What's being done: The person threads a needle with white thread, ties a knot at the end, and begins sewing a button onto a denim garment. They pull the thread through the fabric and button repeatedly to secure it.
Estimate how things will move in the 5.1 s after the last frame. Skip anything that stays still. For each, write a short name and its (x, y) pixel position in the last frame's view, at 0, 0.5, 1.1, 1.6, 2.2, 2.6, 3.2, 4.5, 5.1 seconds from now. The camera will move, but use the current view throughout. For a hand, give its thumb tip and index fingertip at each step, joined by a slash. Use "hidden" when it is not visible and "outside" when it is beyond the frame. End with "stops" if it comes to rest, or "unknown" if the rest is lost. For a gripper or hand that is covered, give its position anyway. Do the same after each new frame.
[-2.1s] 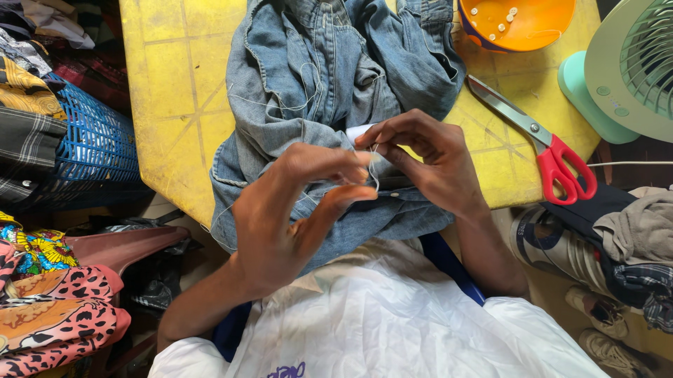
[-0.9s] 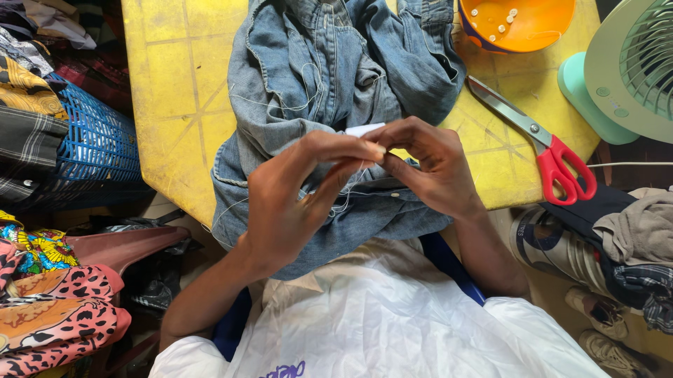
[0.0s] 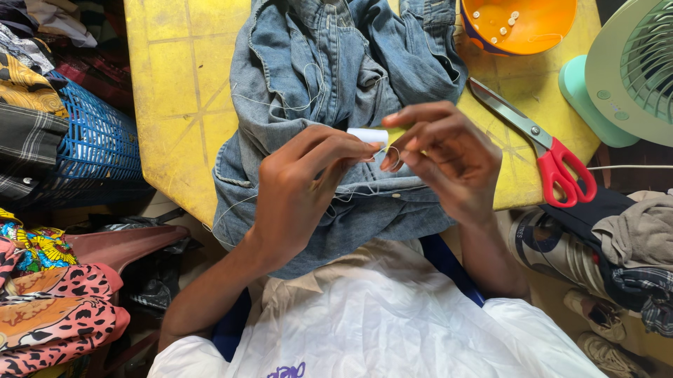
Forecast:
needle with white thread: (381, 154) (357, 163) (373, 158) (362, 156) (363, 163) (371, 162) (355, 160) (370, 156) (357, 167)
left hand: (357, 163)/(366, 147) (340, 147)/(363, 109) (359, 156)/(370, 143) (341, 144)/(359, 116) (354, 154)/(365, 141) (351, 168)/(360, 157) (313, 147)/(351, 107) (358, 152)/(370, 138) (360, 153)/(371, 139)
right hand: (410, 154)/(413, 142) (399, 156)/(403, 143) (407, 158)/(407, 144) (401, 152)/(404, 140) (409, 167)/(412, 157) (380, 156)/(377, 142) (409, 159)/(413, 148) (403, 172)/(405, 162) (393, 178)/(390, 166)

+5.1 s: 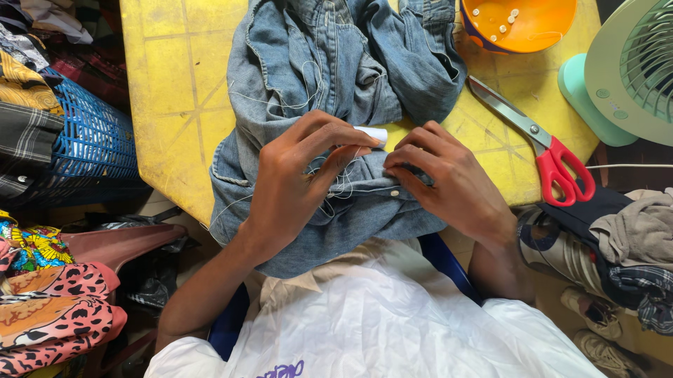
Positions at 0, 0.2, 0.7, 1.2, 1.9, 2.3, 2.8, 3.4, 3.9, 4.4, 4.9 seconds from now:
red-handled scissors: (539, 135) (539, 135) (539, 135) (539, 135) (574, 162) (551, 168) (477, 154) (507, 155) (494, 156) (535, 136) (537, 139)
needle with white thread: (355, 166) (354, 169) (360, 166) (490, 120) (588, 143) (401, 149) (366, 159) (379, 150) (371, 154) (381, 164) (388, 169)
left hand: (359, 152)/(369, 137) (359, 154)/(369, 137) (324, 168)/(354, 150) (426, 159)/(490, 114) (520, 164)/(589, 138) (385, 164)/(404, 135) (368, 169)/(358, 149) (377, 153)/(361, 147) (374, 156)/(350, 146) (389, 167)/(370, 147) (385, 168)/(373, 146)
right hand: (392, 177)/(389, 165) (395, 177)/(382, 164) (400, 178)/(390, 164) (493, 170)/(492, 148) (575, 214)/(592, 184) (575, 220)/(581, 175) (530, 195)/(519, 144) (539, 200)/(534, 155) (532, 192)/(528, 159) (559, 184)/(559, 153) (404, 187)/(404, 168)

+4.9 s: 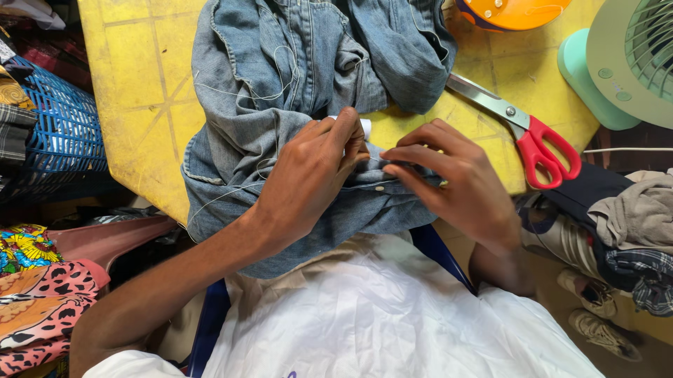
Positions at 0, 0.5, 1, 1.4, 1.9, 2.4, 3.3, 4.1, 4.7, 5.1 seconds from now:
needle with white thread: (370, 156) (371, 156) (356, 157) (359, 155) (343, 148) (344, 148) (354, 103) (364, 116) (356, 119) (350, 89)
left hand: (367, 156)/(353, 133) (364, 158)/(351, 134) (366, 176)/(350, 132) (354, 159)/(343, 118) (328, 149)/(304, 113) (326, 150)/(315, 110) (322, 162)/(337, 145) (326, 161)/(338, 136) (356, 140)/(361, 114) (351, 99)/(358, 91)
right hand: (388, 175)/(386, 155) (378, 162)/(382, 155) (377, 162)/(378, 150) (372, 162)/(372, 147) (362, 154)/(356, 128) (358, 142)/(359, 134) (431, 98)/(437, 89) (392, 109)/(395, 111) (420, 108)/(422, 97) (418, 76)/(437, 56)

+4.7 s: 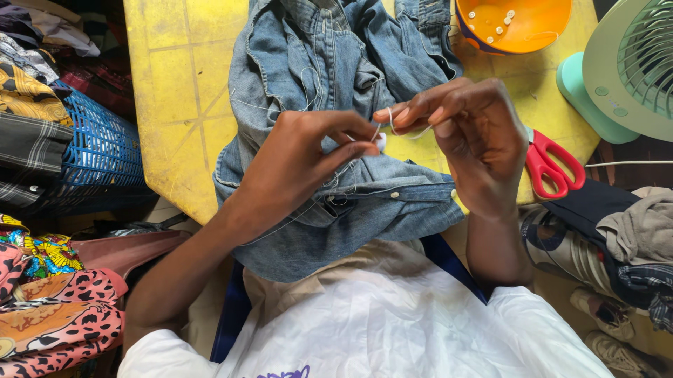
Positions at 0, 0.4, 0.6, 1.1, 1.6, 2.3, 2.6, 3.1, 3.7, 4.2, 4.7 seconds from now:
needle with white thread: (381, 128) (374, 102) (385, 95) (400, 109) (374, 151) (387, 145) (363, 120) (427, 123) (423, 130) (425, 139) (401, 126)
left hand: (379, 147)/(383, 125) (375, 111)/(381, 104) (381, 101)/(388, 89) (394, 121)/(399, 101) (348, 113)/(363, 83) (346, 173)/(376, 132) (254, 168)/(267, 112) (189, 229)/(218, 161) (397, 174)/(404, 136) (357, 200)/(373, 186) (366, 159)/(381, 127)
right hand: (440, 118)/(442, 108) (435, 91)/(452, 75) (400, 134)/(394, 122) (378, 142)/(373, 133) (404, 134)/(392, 131) (438, 135)/(427, 134) (552, 94)/(547, 85) (542, 88)/(521, 96) (483, 104)/(466, 115) (486, 89)/(460, 101) (421, 129)/(404, 131)

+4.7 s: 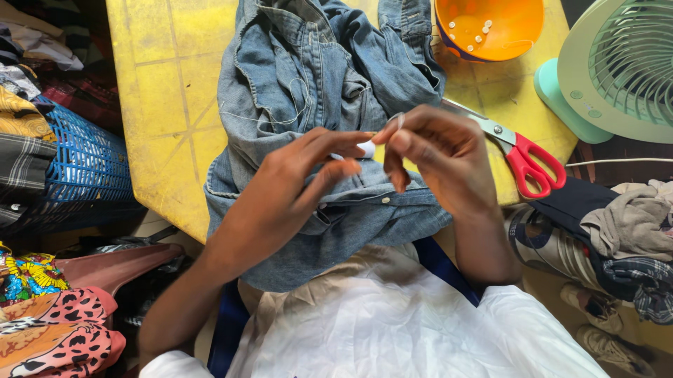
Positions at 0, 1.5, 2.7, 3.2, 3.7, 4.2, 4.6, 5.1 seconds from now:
needle with white thread: (387, 134) (352, 127) (385, 117) (370, 137) (348, 172) (342, 179) (354, 146) (369, 151)
left hand: (354, 168)/(367, 136) (334, 163)/(350, 159) (272, 162)/(253, 106) (347, 136)/(352, 108) (346, 152)/(351, 125) (343, 148)/(321, 106) (349, 151)/(307, 117) (362, 164)/(332, 118)
right hand: (406, 136)/(391, 139) (451, 100)/(433, 100) (443, 116)/(423, 120) (393, 151)/(375, 152) (355, 194)/(343, 197) (340, 219)/(339, 224) (373, 163)/(369, 145) (393, 140)/(391, 139)

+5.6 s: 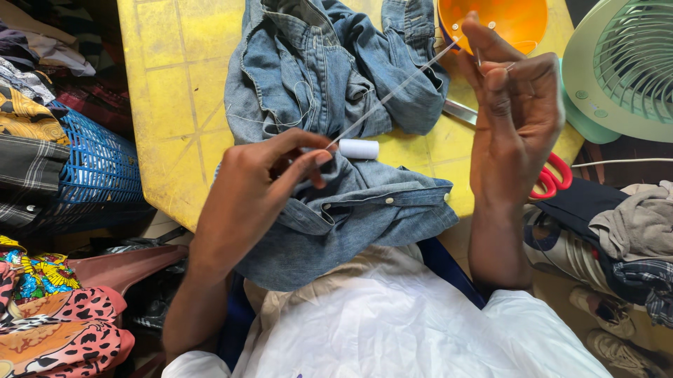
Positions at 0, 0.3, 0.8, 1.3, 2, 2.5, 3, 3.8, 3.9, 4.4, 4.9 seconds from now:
needle with white thread: (391, 94) (418, 140) (366, 156) (371, 155) (352, 145) (354, 148) (395, 140) (491, 175) (482, 189) (371, 171) (360, 159)
left hand: (321, 161)/(329, 135) (341, 164)/(347, 126) (368, 165)/(375, 143) (356, 170)/(365, 161) (346, 160)/(348, 136) (343, 159)/(344, 143) (345, 167)/(344, 146) (167, 218)/(181, 215) (171, 219)/(182, 218) (322, 190)/(311, 133) (364, 176)/(360, 134)
right hand: (490, 75)/(488, 75) (437, 124)/(432, 123) (379, 158)/(377, 149) (373, 153)/(382, 137) (363, 159)/(362, 147) (365, 159)/(365, 152) (436, 124)/(424, 122) outside (671, 141)/outside (389, 161)/(383, 149) (386, 149)/(387, 140)

